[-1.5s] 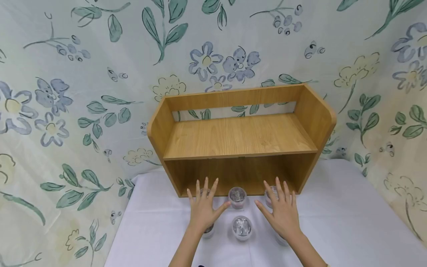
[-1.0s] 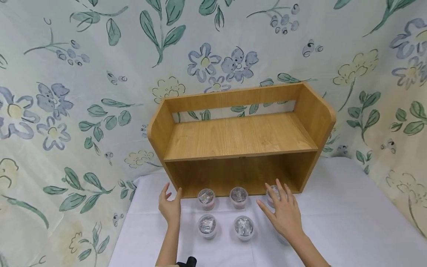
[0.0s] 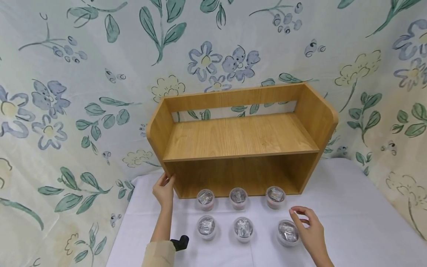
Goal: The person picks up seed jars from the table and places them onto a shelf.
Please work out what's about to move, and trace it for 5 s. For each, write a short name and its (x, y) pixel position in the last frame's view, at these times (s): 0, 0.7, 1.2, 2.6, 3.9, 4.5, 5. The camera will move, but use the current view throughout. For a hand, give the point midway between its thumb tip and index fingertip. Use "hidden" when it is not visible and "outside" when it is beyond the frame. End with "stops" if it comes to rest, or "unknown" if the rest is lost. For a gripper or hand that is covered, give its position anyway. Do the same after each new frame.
clear seed jar with purple label: (288, 233) (288, 233) (289, 233) (290, 215) (291, 205) (293, 203) (292, 198)
right hand: (296, 210) (297, 230) (292, 232) (292, 214) (295, 204) (297, 199) (296, 194)

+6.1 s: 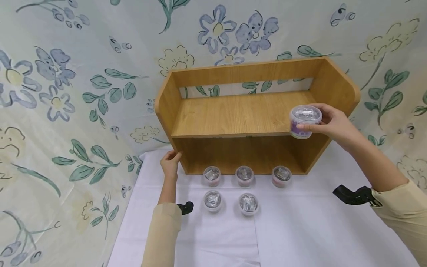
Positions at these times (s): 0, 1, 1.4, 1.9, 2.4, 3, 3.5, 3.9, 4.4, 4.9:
clear seed jar with purple label: (305, 121) (300, 114) stops
clear seed jar with purple label: (249, 204) (249, 204) (249, 204) (249, 204) (249, 204) (249, 204) (249, 204) (248, 203) (249, 204) (255, 195)
right hand: (309, 115) (313, 106) (325, 110) (318, 128) (291, 160) (268, 177) (251, 198) (250, 203) (250, 204) (257, 195)

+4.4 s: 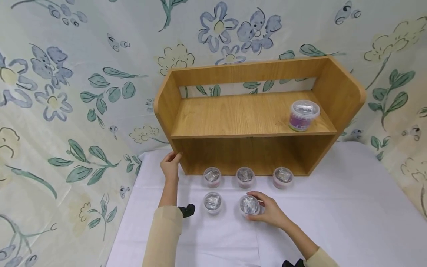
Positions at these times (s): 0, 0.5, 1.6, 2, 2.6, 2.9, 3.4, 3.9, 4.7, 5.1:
clear seed jar with purple label: (250, 206) (256, 198) (266, 181) (267, 181) (267, 157) (269, 143) (254, 118) (250, 118) stops
right hand: (251, 206) (257, 197) (269, 177) (269, 176) (270, 153) (273, 137) (256, 112) (253, 111) (266, 107) (271, 122)

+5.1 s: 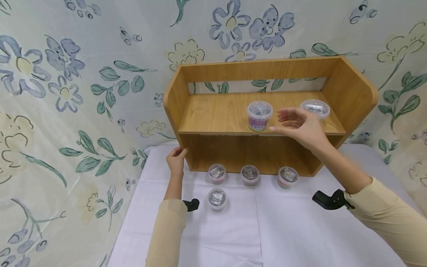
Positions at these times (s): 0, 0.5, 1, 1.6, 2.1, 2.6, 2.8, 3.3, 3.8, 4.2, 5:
clear seed jar with purple label: (217, 198) (217, 198) (217, 198) (217, 198) (217, 198) (217, 198) (217, 198) (220, 197) (234, 186) (247, 175) (256, 167)
right hand: (280, 120) (272, 169) (260, 187) (239, 194) (223, 197) (219, 199) (219, 199) (220, 198) (236, 186) (249, 174) (259, 165)

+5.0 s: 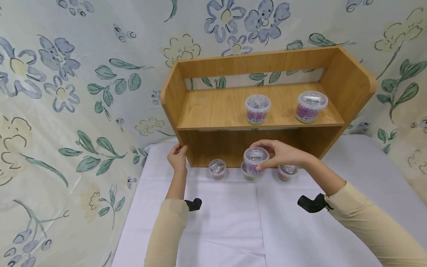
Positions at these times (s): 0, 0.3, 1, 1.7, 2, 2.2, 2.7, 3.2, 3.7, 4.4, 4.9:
clear seed jar with purple label: (256, 161) (255, 160) (239, 136) (211, 114) (207, 112) stops
right hand: (258, 158) (259, 157) (240, 134) (210, 109) (206, 106) (205, 105) (218, 105) (248, 160) (263, 163) (280, 163) (291, 158)

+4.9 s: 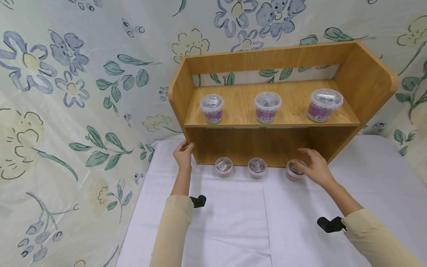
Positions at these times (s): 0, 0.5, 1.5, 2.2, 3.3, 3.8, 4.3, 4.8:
clear seed jar with pink label: (295, 170) (296, 169) (295, 169) (295, 174) (299, 164) (306, 159) (305, 153) (305, 154)
right hand: (300, 158) (297, 163) (296, 168) (297, 169) (300, 159) (307, 155) (307, 149) (307, 151)

